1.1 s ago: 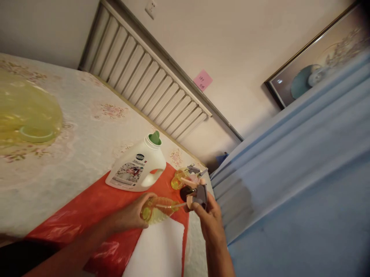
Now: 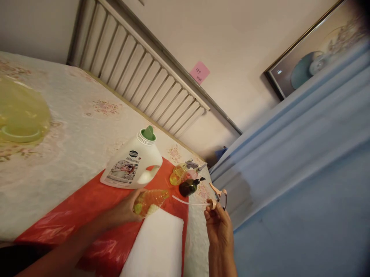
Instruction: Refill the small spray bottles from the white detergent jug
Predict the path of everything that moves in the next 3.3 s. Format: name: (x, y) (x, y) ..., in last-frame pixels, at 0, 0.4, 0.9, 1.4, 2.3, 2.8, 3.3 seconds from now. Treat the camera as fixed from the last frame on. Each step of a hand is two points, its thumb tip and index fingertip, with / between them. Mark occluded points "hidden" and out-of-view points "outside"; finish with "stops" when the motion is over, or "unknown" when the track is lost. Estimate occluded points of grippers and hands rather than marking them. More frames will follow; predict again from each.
ribbed yellow-green bottle: (150, 202) (149, 204) (149, 203) (144, 201) (147, 208) (146, 213) (144, 211)
grey and peach spray head with tube: (219, 199) (218, 198) (217, 200) (190, 209) (177, 203) stops
left hand: (145, 216)/(149, 190) (144, 218)/(150, 193) (141, 216)/(147, 192) (136, 215)/(144, 190) (141, 223)/(148, 196) unknown
right hand: (217, 203)/(216, 201) (215, 201)/(215, 195) (216, 203)/(215, 200) (189, 204)/(188, 207) unknown

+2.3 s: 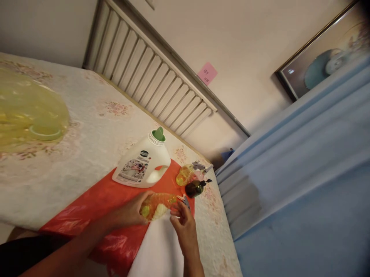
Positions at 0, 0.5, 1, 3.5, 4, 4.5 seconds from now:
ribbed yellow-green bottle: (157, 206) (155, 211) (154, 209) (154, 199) (154, 196) (154, 194)
white detergent jug: (143, 162) (143, 162) (143, 162) (211, 195) (214, 225) (211, 226)

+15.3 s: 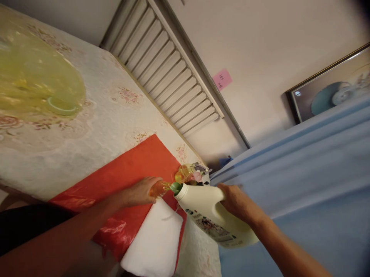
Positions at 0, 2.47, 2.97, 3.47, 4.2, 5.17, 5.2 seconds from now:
ribbed yellow-green bottle: (159, 189) (157, 190) (157, 191) (158, 190) (152, 193) (154, 213) (154, 213)
grey and peach spray head with tube: hidden (180, 200) (182, 200) (183, 200) (196, 197) (208, 267) (209, 267)
white detergent jug: (213, 215) (176, 150) (154, 155) stops
left hand: (157, 199)/(164, 182) (157, 200)/(162, 182) (157, 200)/(163, 180) (159, 200)/(164, 181) (157, 202)/(156, 180) (159, 228)/(158, 200) (159, 228)/(158, 201)
right hand: (225, 199)/(219, 198) (190, 155)/(190, 150) (168, 163)/(169, 157) (186, 195)/(186, 197) (193, 198)/(189, 205) (198, 268)/(193, 265) (199, 267)/(194, 261)

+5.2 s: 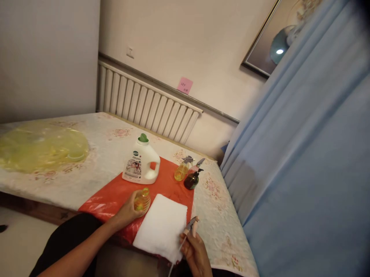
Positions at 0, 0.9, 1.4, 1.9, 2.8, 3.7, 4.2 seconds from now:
grey and peach spray head with tube: (191, 225) (164, 181) (144, 189) (142, 189) (141, 187) stops
right hand: (188, 231)/(188, 230) (162, 181)/(165, 175) (144, 191)/(143, 189) (143, 194)/(142, 191) (143, 192)/(140, 190) (142, 195)/(147, 190) (143, 193)/(142, 189)

